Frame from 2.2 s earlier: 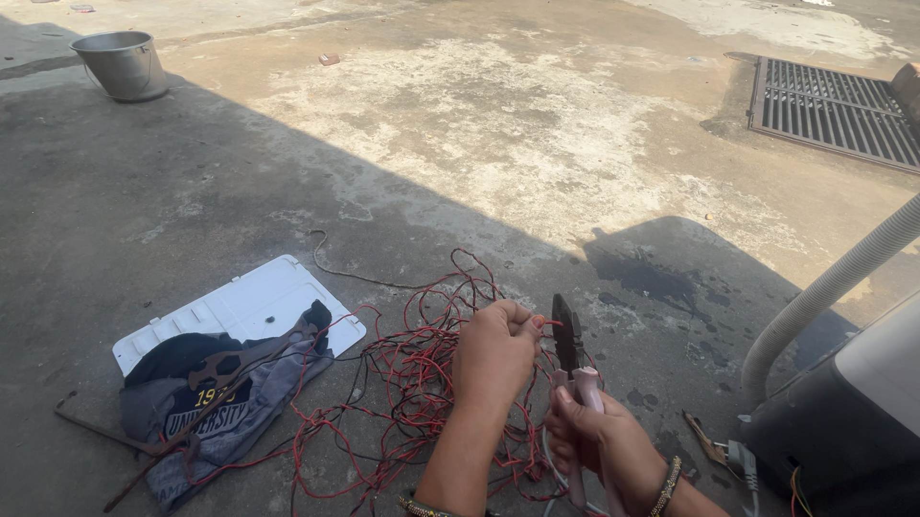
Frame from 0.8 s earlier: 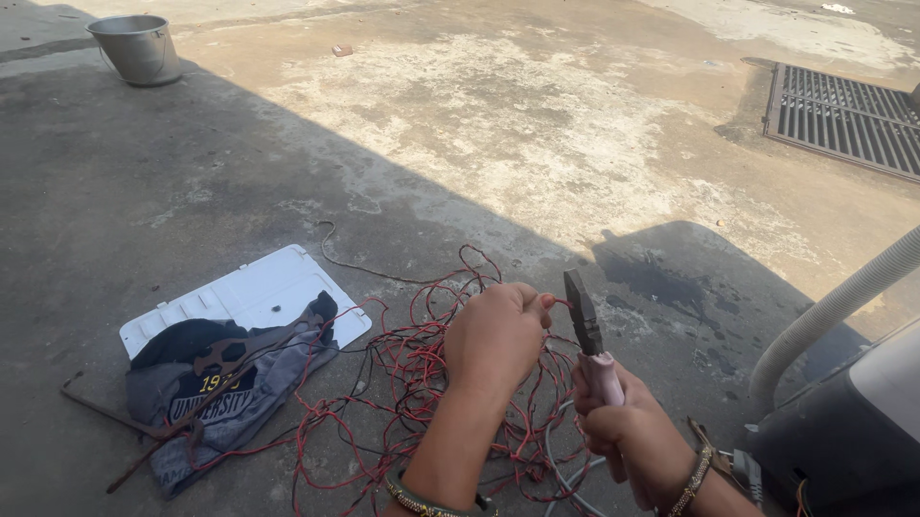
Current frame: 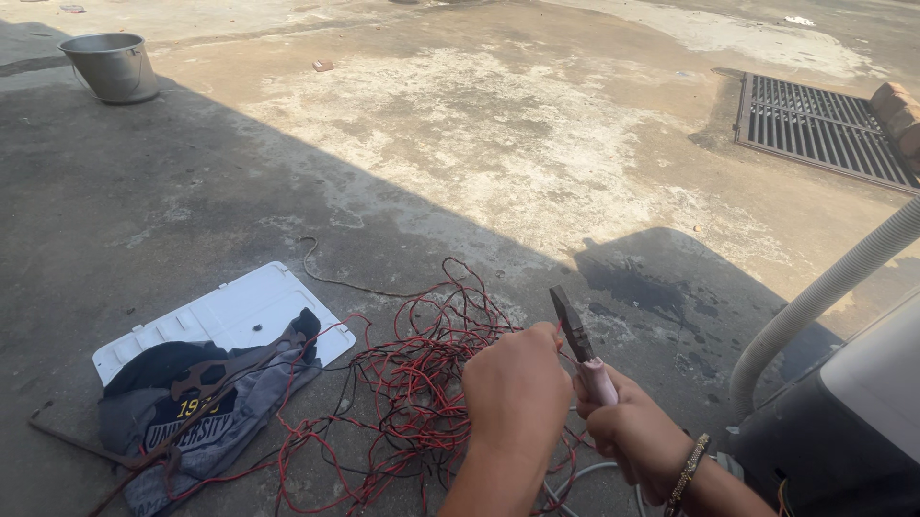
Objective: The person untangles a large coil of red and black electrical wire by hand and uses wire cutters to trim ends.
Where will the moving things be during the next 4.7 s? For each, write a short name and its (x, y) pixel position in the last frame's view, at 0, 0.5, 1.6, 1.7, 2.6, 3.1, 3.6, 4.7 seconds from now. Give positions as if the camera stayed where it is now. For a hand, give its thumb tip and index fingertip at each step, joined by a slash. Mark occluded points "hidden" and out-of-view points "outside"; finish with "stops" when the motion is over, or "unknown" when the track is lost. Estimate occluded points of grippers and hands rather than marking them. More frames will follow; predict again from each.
pliers with pink handles: (588, 362) (573, 379) (588, 369) (591, 369) (551, 413) (550, 427) (565, 385) (528, 407)
left hand: (549, 356)/(551, 347) (526, 352)/(529, 346) (581, 338)/(555, 348) (561, 311)/(564, 345) (530, 396)/(568, 436) (527, 417)/(567, 436) (516, 327)/(537, 362) (479, 311)/(482, 277)
right hand: (592, 429)/(575, 393) (588, 444)/(553, 420) (577, 423)/(569, 404) (577, 401)/(568, 404) (561, 410)/(537, 443) (558, 431)/(533, 444) (544, 397)/(545, 423) (521, 416)/(509, 441)

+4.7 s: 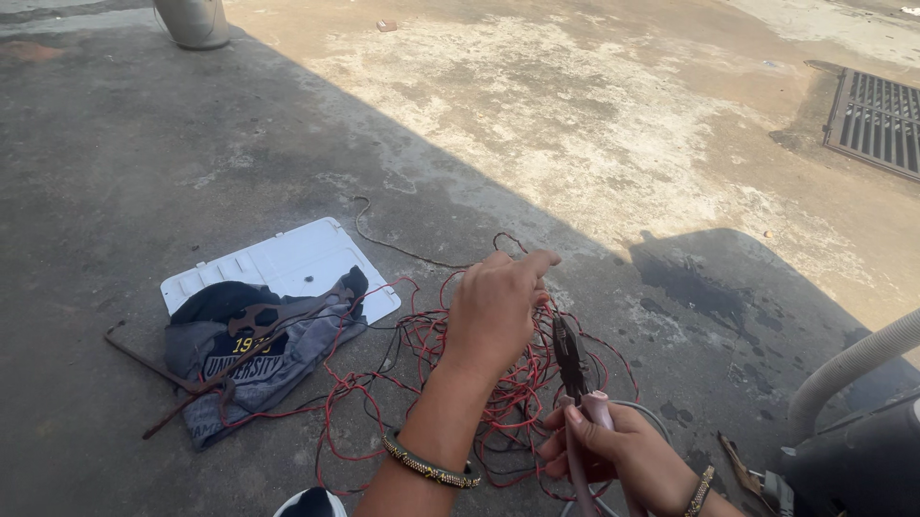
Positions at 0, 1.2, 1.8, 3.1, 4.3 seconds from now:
pliers with pink handles: (579, 398) (608, 381) (638, 383) (702, 465) (711, 444)
tangled red and black wire: (467, 359) (481, 366) (495, 370) (527, 364) (501, 377)
left hand: (546, 294)/(553, 258) (574, 285)/(568, 249) (580, 301)/(573, 261) (518, 367)/(527, 333) (411, 171)/(387, 135)
right hand: (572, 406)/(554, 428) (588, 394)/(584, 404) (598, 395)/(597, 404) (668, 464)/(674, 458) (556, 404)/(561, 408)

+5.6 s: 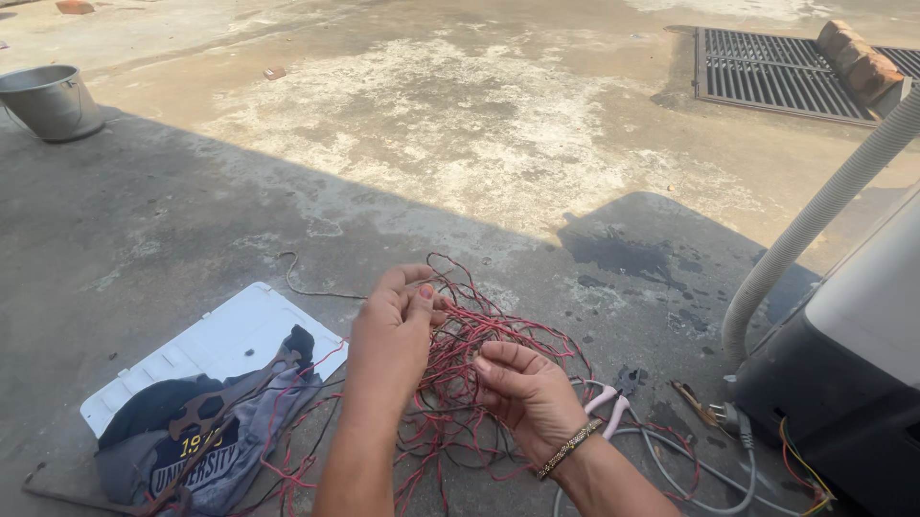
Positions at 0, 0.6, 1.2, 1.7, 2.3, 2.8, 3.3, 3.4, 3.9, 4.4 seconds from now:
left hand: (431, 292)/(430, 277) (500, 328)/(494, 338) (504, 347)/(510, 358) (486, 333)/(493, 288) (487, 328)/(484, 281) (490, 330)/(488, 280) (488, 326)/(484, 275) (491, 327)/(486, 276) (480, 320)/(445, 261) (490, 326)/(448, 261)
right hand: (485, 365)/(482, 350) (532, 309)/(538, 297) (526, 330)/(530, 322) (525, 321)/(521, 333) (510, 334)/(515, 317) (513, 334)/(519, 328) (515, 326)/(525, 315) (518, 326)/(526, 315) (503, 338)/(505, 314) (512, 331)/(515, 330)

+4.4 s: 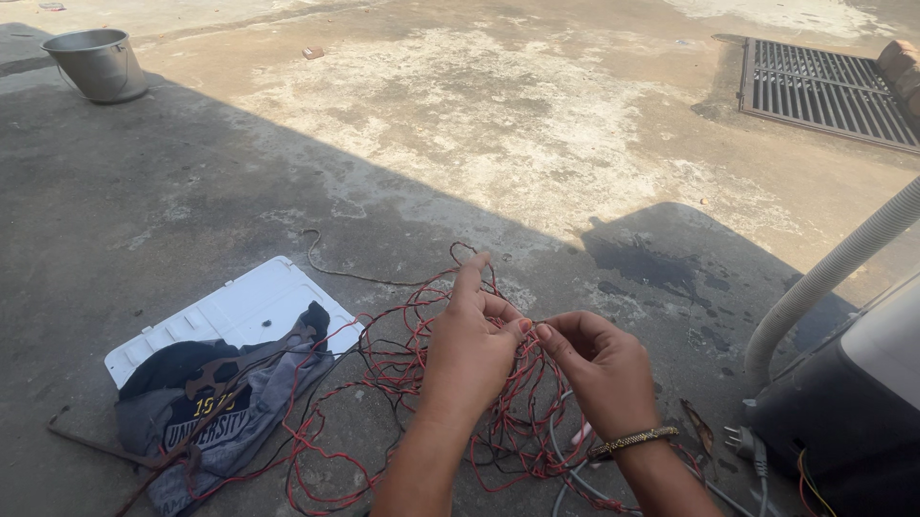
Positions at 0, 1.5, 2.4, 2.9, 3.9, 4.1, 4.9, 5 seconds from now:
left hand: (522, 324)/(486, 254) (532, 322)/(477, 275) (540, 332)/(484, 270) (513, 326)/(472, 256) (518, 343)/(497, 275) (524, 338)/(500, 270) (528, 334)/(493, 274) (528, 330)/(490, 272)
right hand: (541, 332)/(544, 332) (559, 341)/(560, 329) (551, 341)/(556, 332) (541, 346)/(537, 333) (549, 355)/(561, 345) stops

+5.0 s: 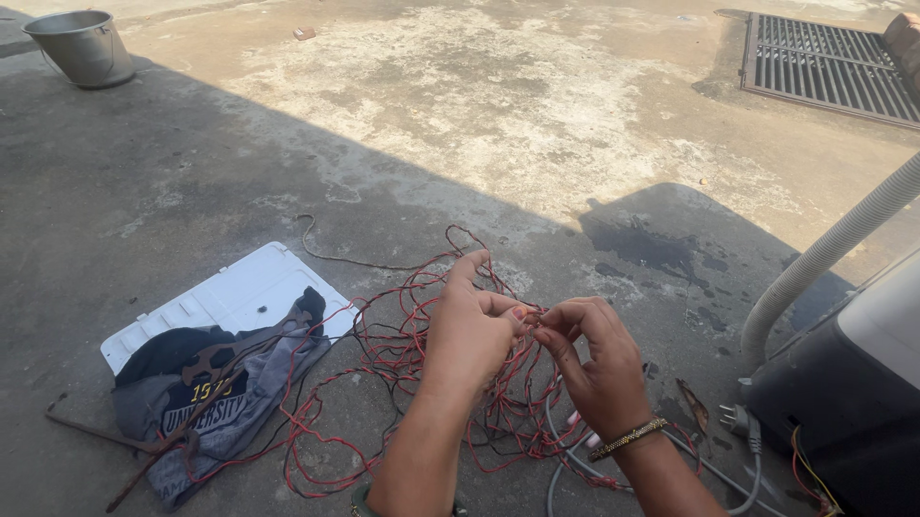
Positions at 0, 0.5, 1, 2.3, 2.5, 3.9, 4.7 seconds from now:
left hand: (521, 312)/(482, 255) (511, 314)/(478, 256) (514, 320)/(484, 258) (512, 308)/(511, 245) (508, 307)/(509, 246) (521, 310)/(469, 244) (523, 298)/(468, 270)
right hand: (539, 331)/(553, 323) (553, 327)/(555, 312) (549, 336)/(552, 326) (560, 313)/(547, 316) (556, 315)/(545, 320) (533, 324)/(548, 318) (548, 316)/(560, 302)

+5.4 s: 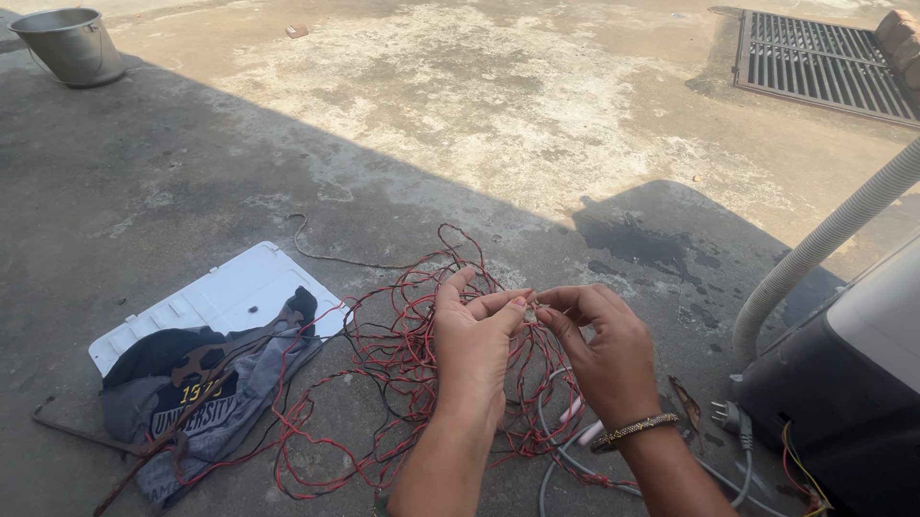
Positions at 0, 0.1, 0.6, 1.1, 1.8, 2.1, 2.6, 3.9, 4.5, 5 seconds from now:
left hand: (521, 300)/(474, 268) (522, 298)/(478, 268) (542, 306)/(476, 250) (535, 308)/(503, 229) (542, 318)/(497, 238) (531, 317)/(505, 232) (531, 315)/(486, 241) (531, 321)/(476, 237) (529, 313)/(463, 264) (524, 327)/(487, 296)
right hand: (541, 312)/(548, 303) (540, 312)/(546, 304) (552, 306)/(561, 301) (559, 303)/(555, 303) (554, 310)/(553, 319) (551, 311)/(549, 321) (546, 316)/(545, 318) (546, 330)/(554, 324) (541, 325)/(548, 318) (540, 340)/(546, 329)

